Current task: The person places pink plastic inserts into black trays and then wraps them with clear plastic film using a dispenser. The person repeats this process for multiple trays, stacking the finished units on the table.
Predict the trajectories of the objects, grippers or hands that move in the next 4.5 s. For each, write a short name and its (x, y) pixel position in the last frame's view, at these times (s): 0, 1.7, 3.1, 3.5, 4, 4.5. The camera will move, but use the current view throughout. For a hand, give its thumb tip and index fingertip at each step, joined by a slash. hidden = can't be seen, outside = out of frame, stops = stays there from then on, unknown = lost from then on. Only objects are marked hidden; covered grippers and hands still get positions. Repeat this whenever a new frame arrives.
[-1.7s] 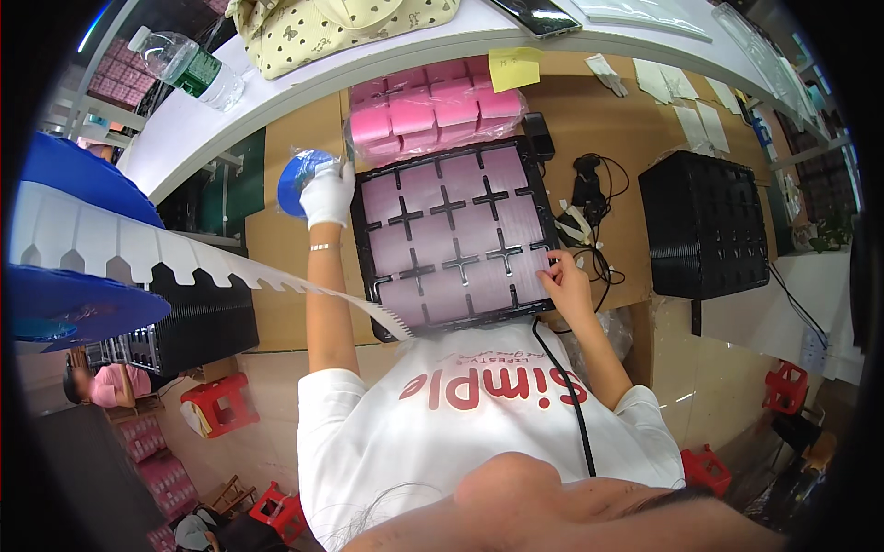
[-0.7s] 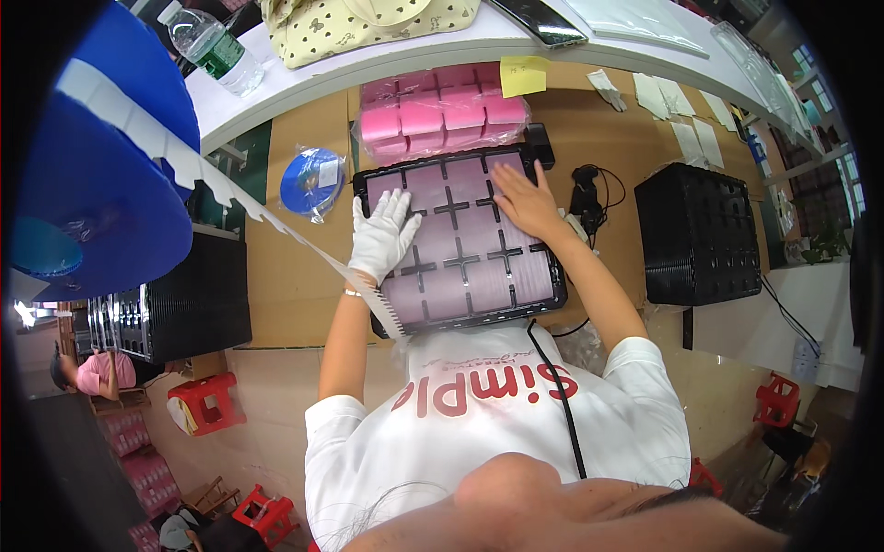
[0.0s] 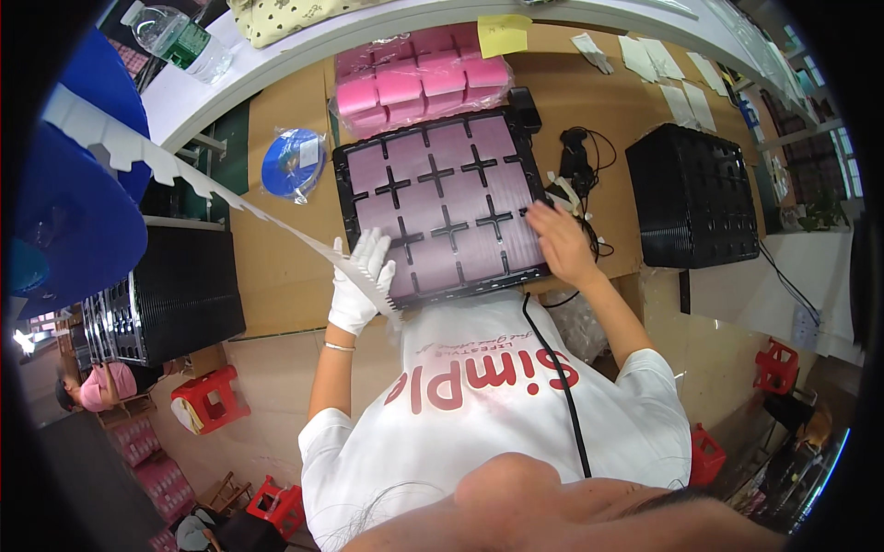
black plastic tray: (445, 203) (436, 204) (288, 261) stops
pink slotted insert sheet: (445, 203) (435, 205) (288, 261) stops
white strip of adhesive tabs: (228, 200) (228, 200) (228, 200) (228, 200) (300, 218) (274, 267)
left hand: (389, 264)/(384, 237) (374, 265)/(353, 256) (342, 261)/(334, 250) (311, 170)/(298, 170) (364, 287)/(371, 270) (263, 249)/(269, 230)
right hand: (543, 236)/(532, 213) (413, 296)/(398, 293) (573, 270)/(568, 261) (577, 289)/(572, 279) (493, 228)/(486, 220) (390, 299)/(385, 290)

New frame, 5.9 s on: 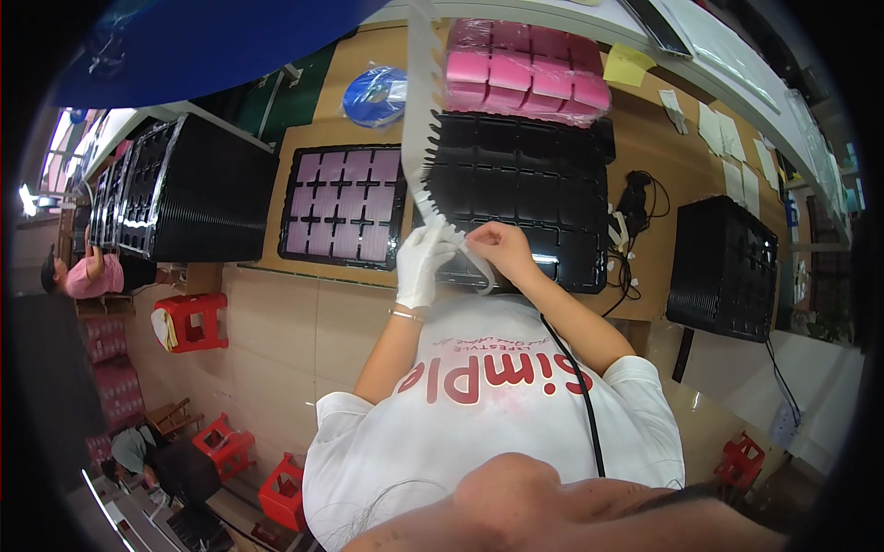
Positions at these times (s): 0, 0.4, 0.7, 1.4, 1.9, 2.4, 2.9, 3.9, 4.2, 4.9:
white strip of adhesive tabs: (418, 159) (414, 142) (412, 136) (424, 143) (411, 148) (364, 149) (364, 150) (386, 170) (392, 173) (397, 167)
small white adhesive tab: hidden (449, 238) (454, 131) (448, 138) hidden hidden hidden hidden hidden hidden
small white adhesive tab: hidden hidden hidden hidden (455, 230) (567, 150) (572, 147) hidden hidden hidden
small white adhesive tab: hidden hidden hidden hidden hidden hidden hidden (431, 255) (440, 253) (466, 256)
left hand: (440, 223)/(445, 224) (430, 214)/(433, 220) (435, 212)/(438, 219) (429, 215)/(431, 220) (447, 216)/(447, 223) (439, 216)/(438, 221) (435, 219)/(436, 219) (414, 238)/(416, 244) (411, 250)/(410, 258) (429, 249)/(429, 253)
right hand: (469, 245)/(469, 240) (461, 243)/(461, 242) (453, 132)/(456, 128) (453, 141)/(458, 137) (462, 233)/(464, 230) (570, 149)/(574, 148) (573, 147)/(578, 145) (442, 261)/(445, 254) (441, 247)/(444, 242) (460, 246)/(454, 239)

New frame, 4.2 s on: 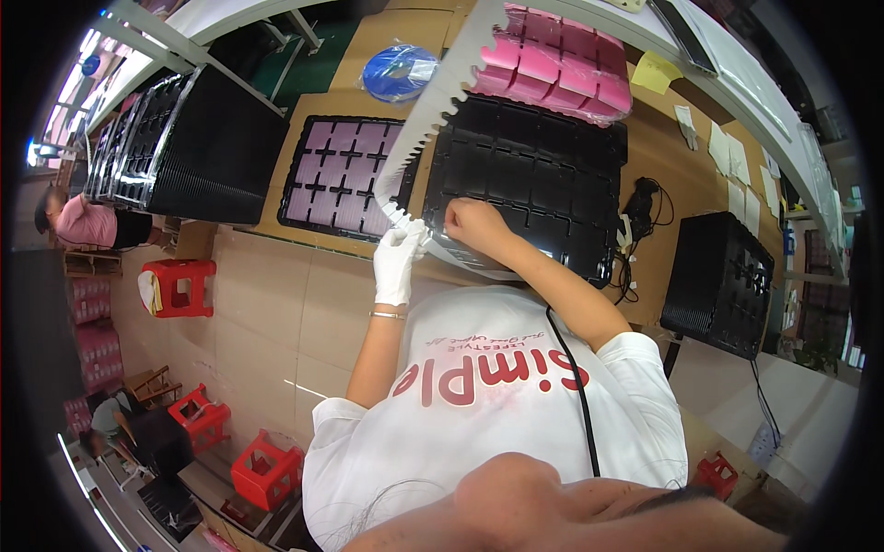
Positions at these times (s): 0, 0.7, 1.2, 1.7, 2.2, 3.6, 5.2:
pink slotted insert sheet: hidden hidden hidden hidden hidden (538, 74) (548, 93)
white strip of adhesive tabs: (409, 145) (423, 139) (481, 122) (499, 117) (506, 117) (474, 11) (474, 11)
small white adhesive tab: (447, 232) (475, 236) hidden hidden hidden hidden hidden
small white adhesive tab: hidden hidden (522, 246) (580, 257) (604, 277) hidden hidden
left hand: (420, 225)/(417, 233) (440, 225)/(438, 229) (477, 213)/(473, 220) (476, 218)/(471, 225) (472, 225)/(465, 231) (355, 257)/(334, 246) (531, 111)/(542, 95)
right hand: (449, 226)/(453, 221) (470, 225)/(465, 218) (528, 251)/(532, 245) (582, 255)/(588, 254) (613, 278)/(614, 278) (563, 87)/(568, 85) (592, 143)/(619, 138)

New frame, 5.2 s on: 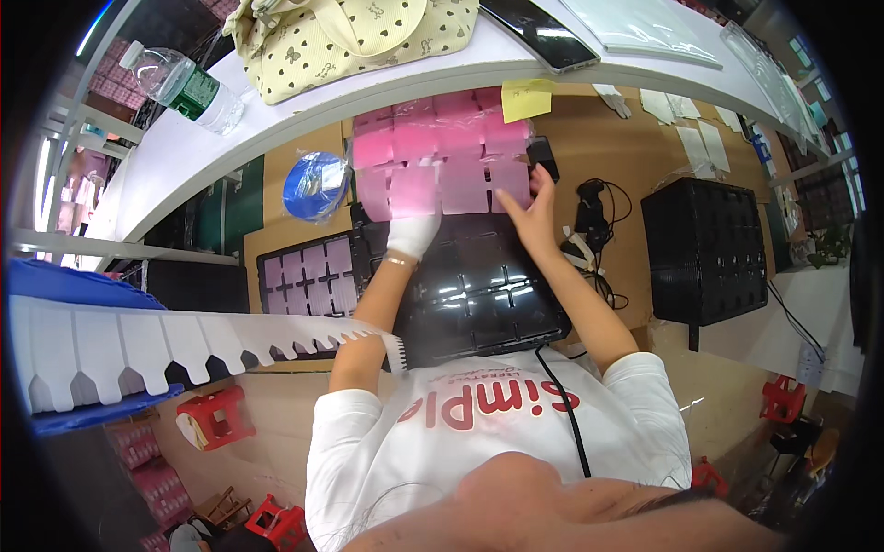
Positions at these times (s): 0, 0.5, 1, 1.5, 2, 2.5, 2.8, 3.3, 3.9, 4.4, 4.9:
black plastic tray: (463, 283) (463, 283) (463, 283) (463, 283) (463, 283) (463, 283) (456, 277) (450, 272) (301, 293) (307, 300) (310, 306)
pink slotted insert sheet: (442, 159) (444, 182) (455, 259) (460, 265) (460, 268) (460, 268) (457, 268) (454, 265) (300, 292) (306, 299) (310, 306)
left hand: (432, 187)/(436, 165) (369, 220)/(373, 231) (384, 334)/(382, 338) (387, 334)/(357, 333) (395, 234)/(376, 211) (411, 359)/(412, 338) (381, 339)/(370, 330) (397, 329)/(390, 331) (253, 342)/(250, 342) (381, 321)/(362, 300) (377, 322)/(378, 307)
right hand: (503, 193)/(530, 171) (526, 210)/(524, 211) (544, 301)/(552, 290) (557, 295)/(564, 279) (506, 213)/(508, 182) (549, 336)/(539, 318) (558, 317)/(553, 297) (564, 288)/(572, 263) (600, 298)/(596, 275) (581, 312)/(585, 289) (533, 292)/(529, 282)

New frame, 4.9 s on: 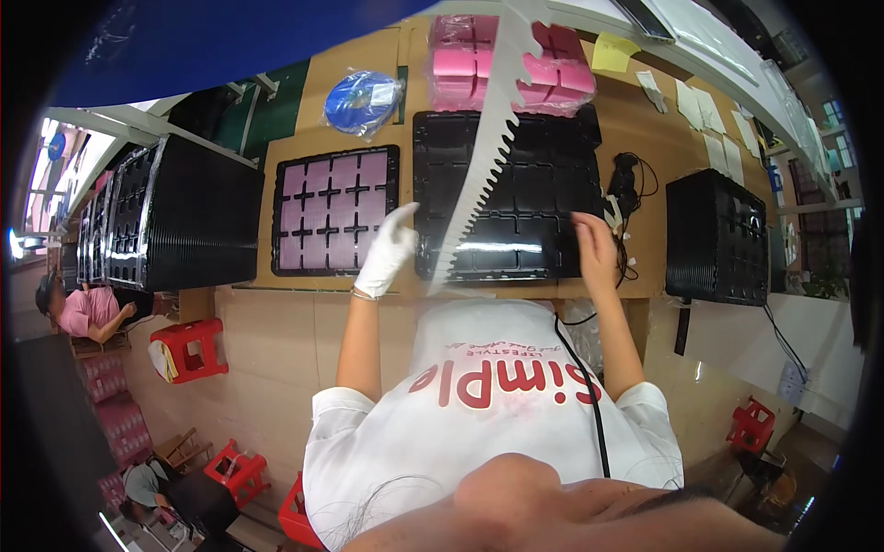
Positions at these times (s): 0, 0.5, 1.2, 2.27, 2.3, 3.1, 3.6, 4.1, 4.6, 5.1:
white strip of adhesive tabs: (490, 145) (363, 168) (425, 140) (430, 144) (429, 146) (441, 157) (440, 158) (409, 153) (394, 149) (376, 156)
small white adhesive tab: hidden hidden hidden hidden hidden hidden hidden (449, 248) (562, 140) (559, 139)
left hand: (419, 228)/(418, 218) (413, 198)/(415, 207) (414, 218)/(414, 226) (409, 220)/(411, 226) (409, 221)/(411, 226) (408, 246)/(407, 257) (408, 245)/(406, 249) (444, 232)/(446, 233) (447, 226)/(441, 223) (446, 231)/(443, 232)
right hand: (582, 226)/(577, 217) (477, 244)/(464, 246) (440, 129)/(444, 127) (457, 217)/(452, 222) (453, 234)/(449, 239) (445, 246)/(452, 241) (449, 261)/(455, 256) (457, 251)/(458, 246) (561, 139)/(567, 137) (560, 136)/(567, 134)

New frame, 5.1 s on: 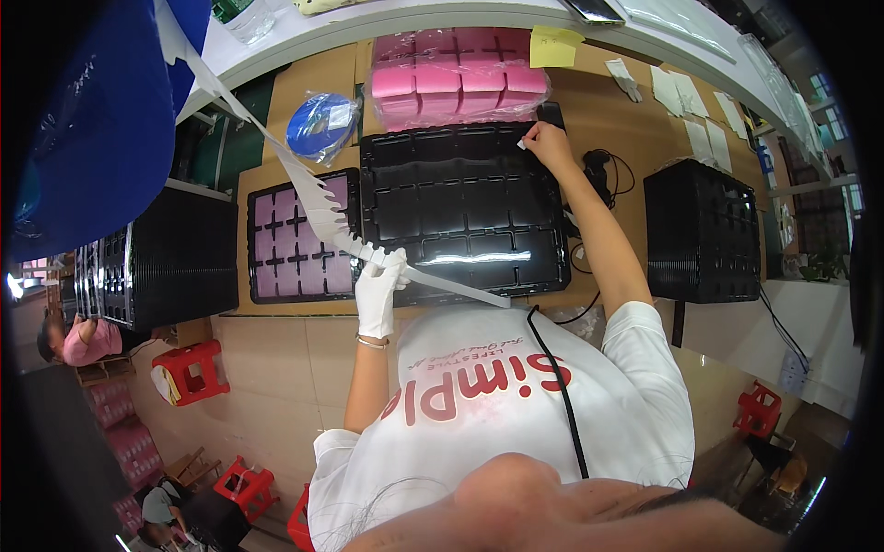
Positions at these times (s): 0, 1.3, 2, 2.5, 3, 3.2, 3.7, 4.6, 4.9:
pink slotted insert sheet: hidden hidden hidden hidden (450, 82) (448, 84) (457, 82) (460, 102) (462, 127)
white strip of adhesive tabs: (312, 196) (346, 188) (348, 196) (320, 202) (226, 196) (241, 175) stops
small white adhesive tab: hidden (544, 261) (589, 280) hidden hidden hidden hidden hidden hidden
left hand: (400, 255)/(399, 256) (450, 251)/(450, 254) (448, 255)/(447, 260) (411, 290)/(406, 282) (381, 358)/(374, 338) (325, 323)/(334, 305) (411, 136)/(413, 125) (368, 132)/(378, 123) (386, 163)/(381, 180)
right hand: (523, 139)/(530, 137) (546, 261)/(552, 256) (596, 279)/(598, 276) (626, 252)/(637, 241) (487, 89)/(481, 81) (481, 94)/(481, 79) (485, 62)/(486, 58) (531, 133)/(532, 132) (541, 165)/(541, 163)

